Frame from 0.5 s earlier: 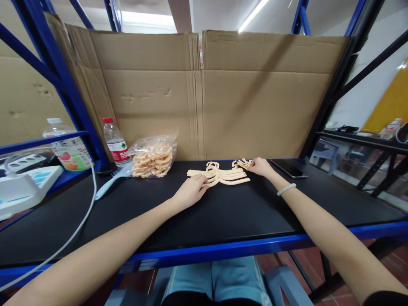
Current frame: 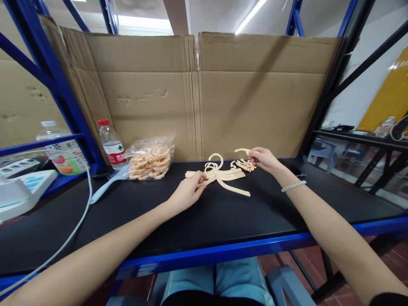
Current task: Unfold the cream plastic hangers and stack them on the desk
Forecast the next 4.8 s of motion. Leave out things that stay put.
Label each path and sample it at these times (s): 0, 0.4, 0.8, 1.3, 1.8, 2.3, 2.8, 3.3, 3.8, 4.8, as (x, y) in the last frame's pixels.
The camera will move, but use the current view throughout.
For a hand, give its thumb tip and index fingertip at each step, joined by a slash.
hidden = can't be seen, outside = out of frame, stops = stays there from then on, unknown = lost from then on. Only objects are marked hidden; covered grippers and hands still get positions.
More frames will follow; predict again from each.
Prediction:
cream plastic hanger: (217, 176) (211, 179) (209, 180) (208, 179) (204, 178) (203, 177) (203, 177) (203, 176) (198, 172) (214, 189)
small cream hanger extension arm: (246, 151) (232, 158) (235, 162) (243, 163) (241, 174) (241, 175) (242, 173) (244, 168) (249, 166) (261, 189)
left hand: (204, 185)/(206, 182) (201, 187)/(204, 184) (199, 187)/(203, 184) (198, 187)/(201, 185) (196, 186)/(196, 186) (197, 186)/(198, 186) (196, 186)/(197, 185) (195, 187)/(197, 186) (194, 184)/(196, 179) (201, 196)/(204, 196)
right hand: (248, 155)/(248, 156) (237, 158)/(237, 160) (236, 164)/(234, 165) (236, 179)/(237, 176) (237, 179)/(237, 179) (238, 181)/(240, 179) (238, 181)/(242, 178) (238, 182)/(240, 176) (240, 173)/(238, 170) (230, 186)/(228, 179)

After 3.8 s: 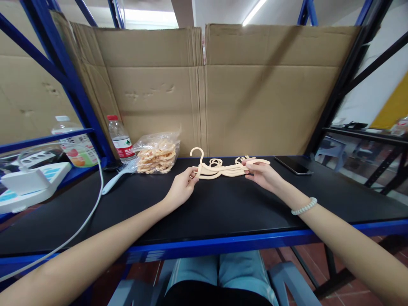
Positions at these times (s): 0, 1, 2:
cream plastic hanger: (202, 167) (218, 184) (212, 174)
small cream hanger extension arm: (254, 162) (265, 185) (255, 176)
left hand: (198, 178)/(201, 173) (205, 190)/(208, 190) (208, 179)/(208, 170)
right hand: (244, 168)/(243, 165) (234, 180)/(232, 174) (216, 177)/(218, 166)

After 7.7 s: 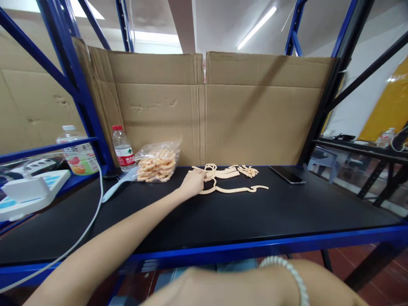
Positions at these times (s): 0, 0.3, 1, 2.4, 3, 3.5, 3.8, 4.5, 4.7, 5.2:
cream plastic hanger: (214, 175) (214, 176) (209, 155) (209, 173) (208, 175) (208, 175) (209, 175) (210, 176) (209, 171) (203, 170)
small cream hanger extension arm: hidden hidden (256, 166) (240, 160) (248, 160) (249, 169) (248, 170) (248, 169) (250, 168) (252, 167)
left hand: (201, 181)/(206, 180) (205, 180)/(205, 182) (200, 166)/(201, 165) (199, 184)/(204, 180) (197, 186)/(200, 184) (197, 186)/(201, 184) (197, 187)/(201, 184) (196, 187)/(201, 184) (198, 186)/(204, 182) (197, 183)/(201, 179)

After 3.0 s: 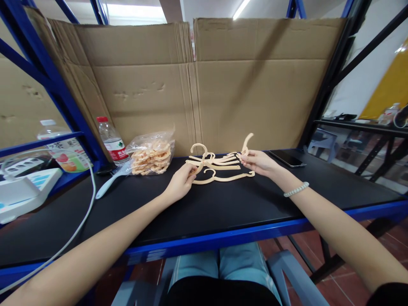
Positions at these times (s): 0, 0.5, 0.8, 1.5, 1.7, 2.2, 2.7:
cream plastic hanger: (204, 163) (204, 164) (205, 163) (206, 164) (205, 160) (198, 158) (212, 180)
small cream hanger extension arm: (245, 145) (247, 155) (246, 156) (246, 154) (248, 153) (250, 152) (257, 174)
left hand: (194, 175)/(197, 173) (193, 176)/(197, 173) (194, 176)/(198, 173) (193, 176)/(197, 173) (194, 175)/(200, 171) (193, 173)/(197, 168) (196, 186)/(199, 186)
right hand: (239, 158)/(242, 156) (239, 162)/(242, 162) (239, 165)/(243, 164) (237, 167)/(242, 163) (236, 163)/(242, 160) (252, 152)/(251, 149) (260, 175)/(258, 174)

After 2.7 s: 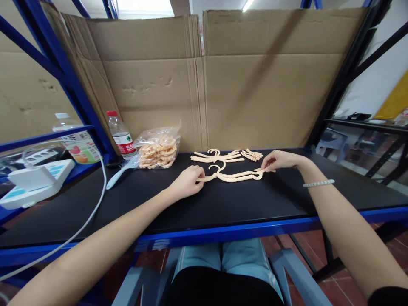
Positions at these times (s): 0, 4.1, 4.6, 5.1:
left hand: (201, 181)/(203, 181) (207, 182)/(209, 179) (207, 178)/(208, 174) (194, 164)/(197, 157)

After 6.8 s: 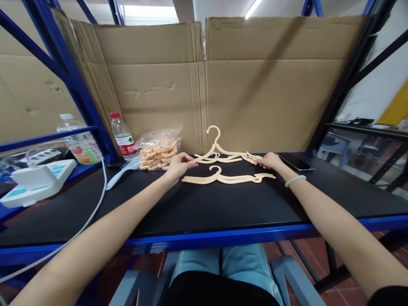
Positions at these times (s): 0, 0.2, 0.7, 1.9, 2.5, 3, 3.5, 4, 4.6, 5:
cream plastic hanger: (215, 146) (216, 144) (213, 145) (213, 154) (213, 156) (214, 156) (221, 168) (218, 181) (202, 167) (202, 177)
small cream hanger extension arm: (257, 161) (258, 159) (265, 152) (251, 154) (250, 155) (250, 157) (259, 164) (263, 167) (277, 170) (267, 186)
left hand: (197, 163)/(193, 161) (197, 165)/(192, 162) (196, 165)/(200, 160) (193, 170)/(197, 164) (193, 171)/(198, 166) (192, 171)/(198, 167) (192, 184)/(198, 183) (189, 197)/(192, 198) (227, 184)/(222, 177) (231, 187)/(228, 189)
right hand: (255, 162)/(260, 166) (258, 158)/(262, 163) (266, 153)/(266, 152) (245, 162)/(247, 161) (247, 163)/(245, 162) (247, 163)/(247, 162) (256, 174)/(256, 173) (256, 179)/(256, 178) (247, 171)/(251, 172) (253, 195)/(254, 198)

